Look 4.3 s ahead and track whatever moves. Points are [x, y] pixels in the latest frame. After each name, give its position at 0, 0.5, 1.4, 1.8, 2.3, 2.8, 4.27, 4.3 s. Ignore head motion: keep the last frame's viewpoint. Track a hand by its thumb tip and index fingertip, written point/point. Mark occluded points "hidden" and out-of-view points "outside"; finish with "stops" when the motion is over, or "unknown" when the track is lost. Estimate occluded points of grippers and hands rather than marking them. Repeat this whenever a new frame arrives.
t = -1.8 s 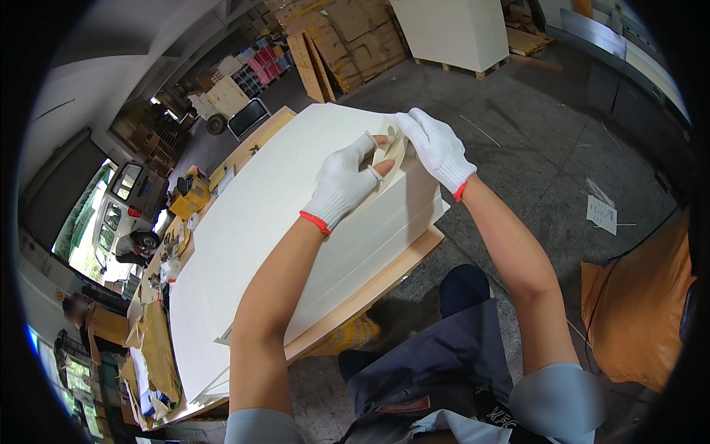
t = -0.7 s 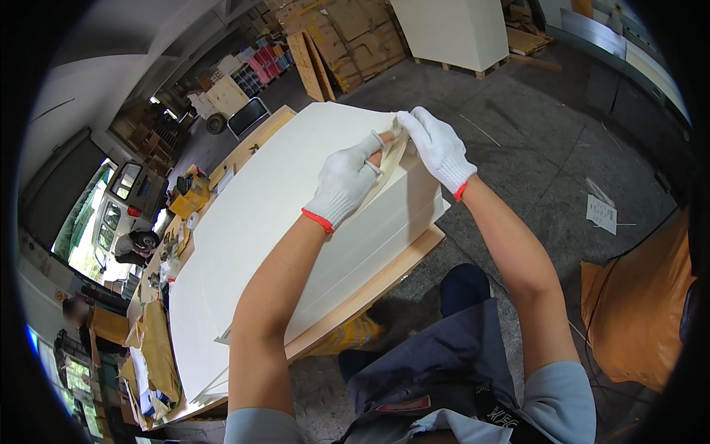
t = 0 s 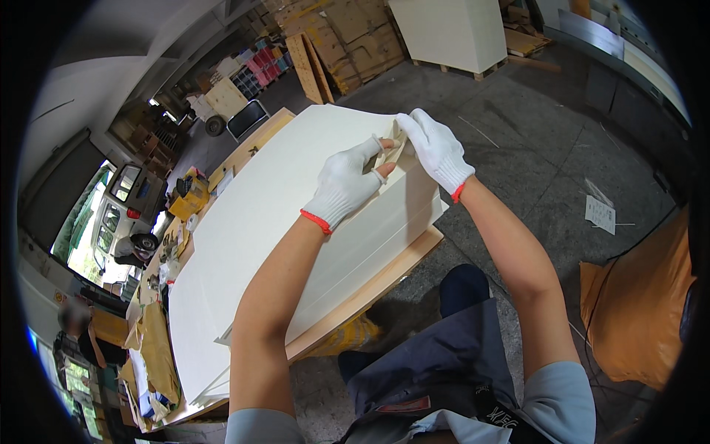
bunch of large white paper sheets: [283, 192] [284, 193] [281, 192] [280, 193] [281, 192] [282, 192] [276, 211] [275, 214]
left hand: [395, 166]/[389, 145] [389, 179]/[397, 147] [383, 167]/[376, 146] [381, 160]/[378, 140] [388, 170]/[379, 150] [377, 160]/[376, 145] [315, 309]/[328, 292] [306, 313]/[321, 296]
right hand: [402, 117]/[410, 131] [427, 117]/[435, 135] [397, 118]/[402, 135] [401, 119]/[408, 138] [402, 122]/[410, 137] [402, 122]/[407, 137] [354, 187]/[358, 197] [359, 189]/[363, 199]

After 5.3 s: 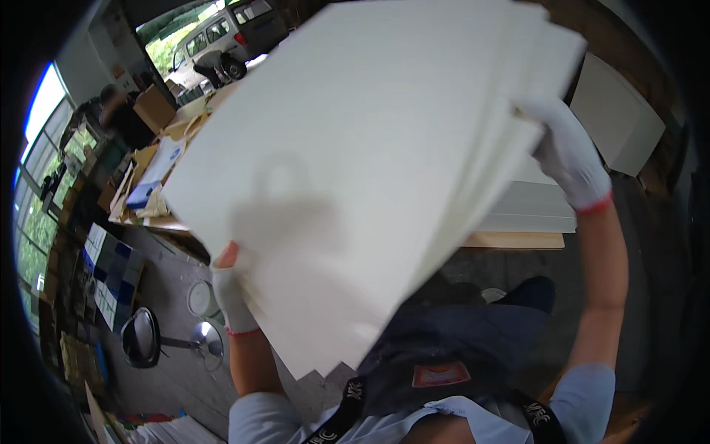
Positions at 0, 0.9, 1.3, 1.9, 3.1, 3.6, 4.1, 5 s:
bunch of large white paper sheets: [361, 155] [287, 144] [292, 132] stops
bunch of large white paper sheets: hidden [477, 128] [477, 128] [477, 128] [492, 119] stops
left hand: [230, 240]/[251, 226] [252, 200]/[252, 196] [404, 250]/[417, 220] [582, 426]/[594, 417] [557, 167]/[555, 158] [566, 176]/[567, 154] [570, 167]/[573, 148] [568, 168]/[567, 156]
right hand: [526, 100]/[507, 102] [324, 184]/[321, 194] [482, 253]/[465, 254] [559, 271]/[543, 263] [588, 155]/[593, 166] [604, 153]/[589, 168] stops

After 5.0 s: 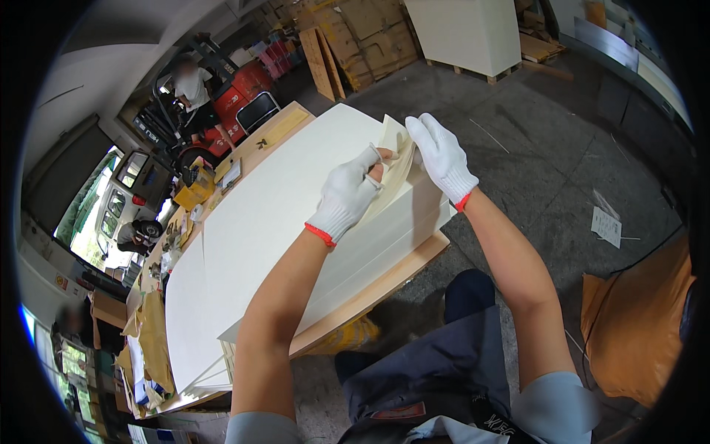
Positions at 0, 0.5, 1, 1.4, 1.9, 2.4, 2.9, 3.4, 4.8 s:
left hand: [384, 171]/[380, 156] [385, 169]/[383, 150] [395, 181]/[388, 157] [393, 187]/[400, 154] [386, 167]/[383, 145] [393, 177]/[383, 156] [383, 165]/[383, 147] [395, 181]/[385, 158] [400, 181]/[400, 164]
right hand: [410, 119]/[418, 140] [410, 119]/[417, 141] [411, 120]/[417, 140] [434, 125]/[445, 137] [413, 158]/[437, 155] [411, 122]/[420, 145] [411, 125]/[415, 144] [414, 126]/[417, 142] [417, 128]/[419, 140]

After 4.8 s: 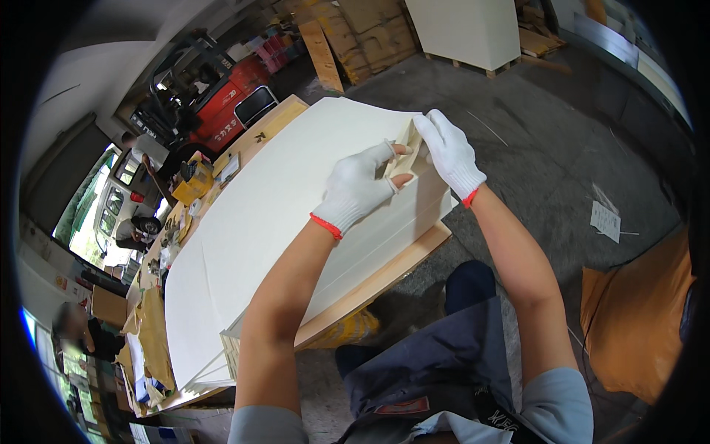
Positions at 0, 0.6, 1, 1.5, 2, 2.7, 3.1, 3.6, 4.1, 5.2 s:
left hand: [403, 171]/[402, 154] [404, 181]/[415, 151] [406, 178]/[402, 160] [405, 155]/[399, 141] [405, 166]/[393, 148] [394, 164]/[390, 146] [403, 170]/[393, 148] [397, 163]/[395, 148] [407, 172]/[399, 149] [395, 166]/[390, 126]
right hand: [419, 118]/[421, 131] [447, 109]/[442, 119] [446, 137]/[452, 127] [428, 130]/[435, 120] [420, 116]/[423, 136] [420, 119]/[419, 133] [420, 119]/[419, 131] [420, 119]/[420, 131] [420, 120]/[420, 131] [419, 118]/[423, 136]

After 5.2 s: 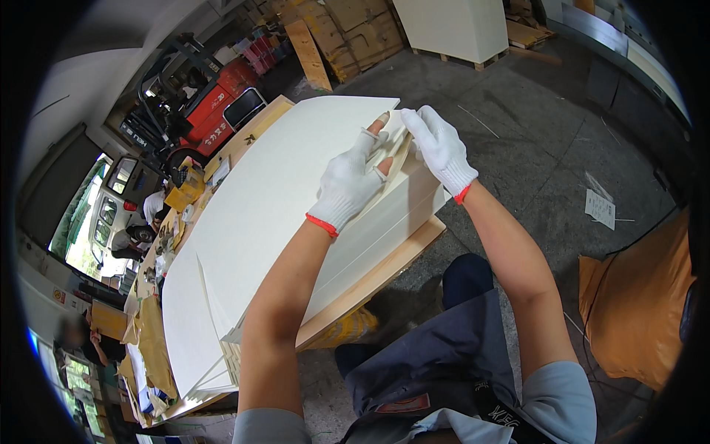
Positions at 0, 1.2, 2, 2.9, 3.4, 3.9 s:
bunch of large white paper sheets: [278, 189] [332, 260] [139, 328] [185, 311] stops
bunch of large white paper sheets: hidden hidden [265, 229] [265, 229] [277, 207] [283, 196]
left hand: [384, 161]/[377, 121] [246, 331]/[278, 313] [163, 397]/[161, 381] [188, 387]/[171, 390] [357, 168]/[355, 156] [379, 166]/[377, 147]
right hand: [406, 111]/[412, 131] [500, 203]/[487, 208] [153, 323]/[163, 318] [313, 351]/[314, 353] [410, 148]/[437, 147] [390, 112]/[406, 134]

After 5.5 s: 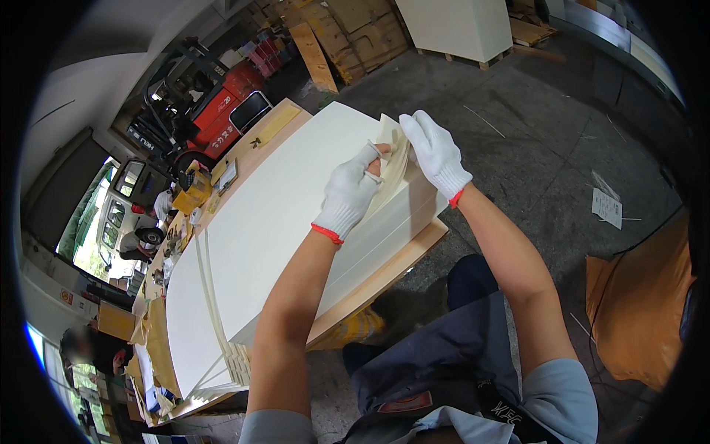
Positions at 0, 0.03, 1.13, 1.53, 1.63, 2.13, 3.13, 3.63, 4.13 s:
left hand: [379, 162]/[379, 146] [382, 164]/[381, 149] [395, 175]/[384, 151] [390, 179]/[392, 144] [389, 176]/[390, 141] [385, 169]/[382, 146] [392, 176]/[382, 156] [382, 165]/[384, 147] [391, 173]/[387, 153]
right hand: [404, 118]/[412, 137] [404, 118]/[412, 136] [409, 117]/[413, 139] [414, 152]/[439, 160] [413, 157]/[438, 161] [399, 121]/[406, 139] [408, 123]/[410, 138] stops

